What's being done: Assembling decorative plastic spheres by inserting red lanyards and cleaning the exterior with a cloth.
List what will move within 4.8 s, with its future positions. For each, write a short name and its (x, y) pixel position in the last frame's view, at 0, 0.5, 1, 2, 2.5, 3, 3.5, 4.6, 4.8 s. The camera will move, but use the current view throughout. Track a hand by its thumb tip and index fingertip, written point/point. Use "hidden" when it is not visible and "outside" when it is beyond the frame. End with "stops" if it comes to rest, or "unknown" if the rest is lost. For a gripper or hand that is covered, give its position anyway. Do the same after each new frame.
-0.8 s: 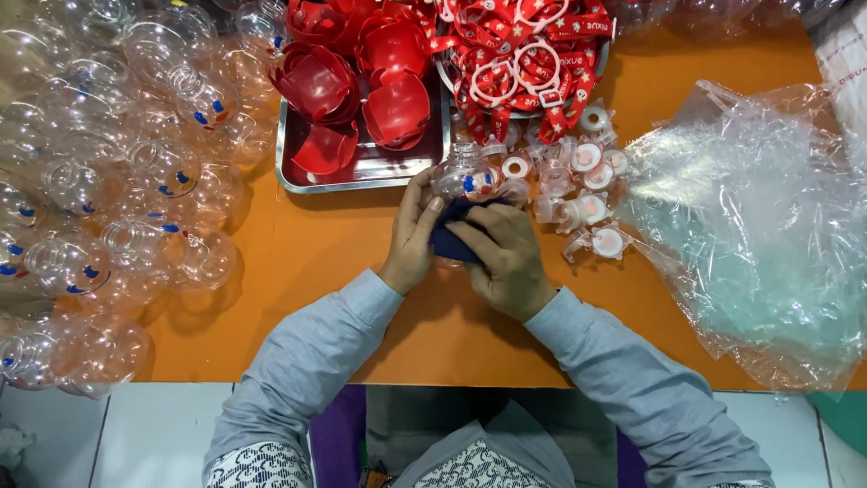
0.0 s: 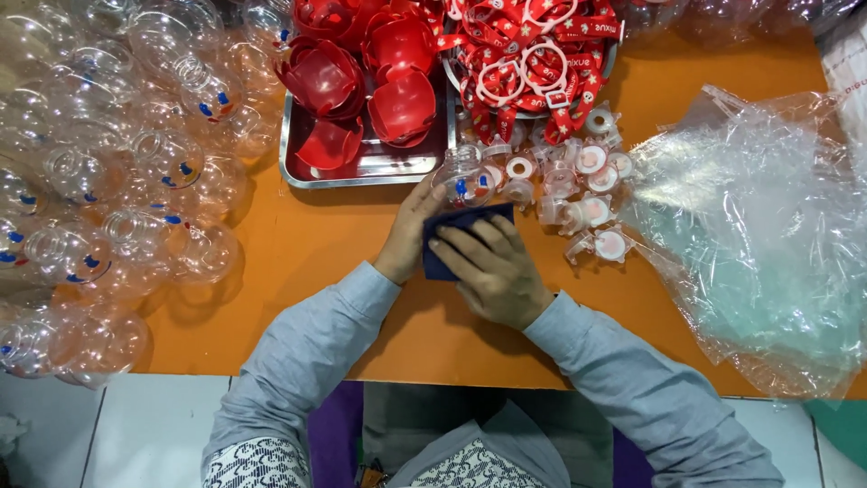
clear snowman-shaped plastic bottle: (461, 206) (455, 208) (446, 201) (446, 196) (446, 196) (448, 197) (452, 204) (447, 199) (454, 207)
dark blue cloth: (461, 239) (473, 221) (469, 216) (452, 231) (452, 225) (455, 221) (472, 202) (444, 233) (477, 208)
left hand: (444, 187)/(453, 162) (444, 180)/(446, 179) (420, 170)/(441, 169) (419, 173)/(445, 168) (419, 178)/(441, 170) (418, 178)/(440, 170) (425, 177)/(450, 162) (436, 180)/(444, 171) (435, 183)/(443, 170)
right hand: (453, 267)/(434, 240) (476, 247)/(464, 210) (471, 250)/(457, 214) (443, 273)/(424, 237) (441, 273)/(423, 234) (448, 268)/(431, 226) (481, 236)/(467, 195) (441, 273)/(426, 229) (472, 245)/(476, 193)

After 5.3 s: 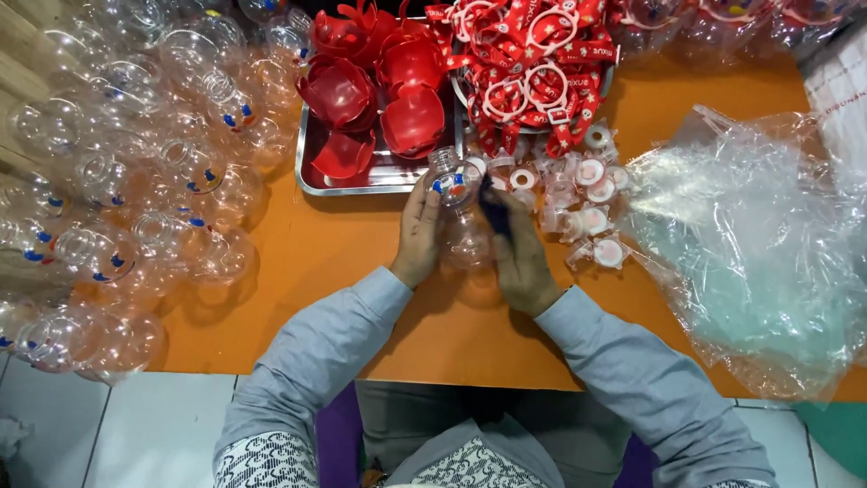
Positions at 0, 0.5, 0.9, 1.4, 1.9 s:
clear snowman-shaped plastic bottle: (459, 213) (433, 194) (426, 188) (437, 197) (461, 223)
dark blue cloth: (494, 211) (479, 213) (477, 216) (481, 215) (504, 224)
left hand: (428, 191)/(436, 160) (394, 172)/(417, 148) (386, 170)/(405, 143) (403, 175)/(430, 157) (439, 195)/(462, 198)
right hand: (501, 235)/(491, 192) (490, 249)/(481, 206) (488, 250)/(475, 209) (497, 243)/(479, 208) (519, 218)/(488, 210)

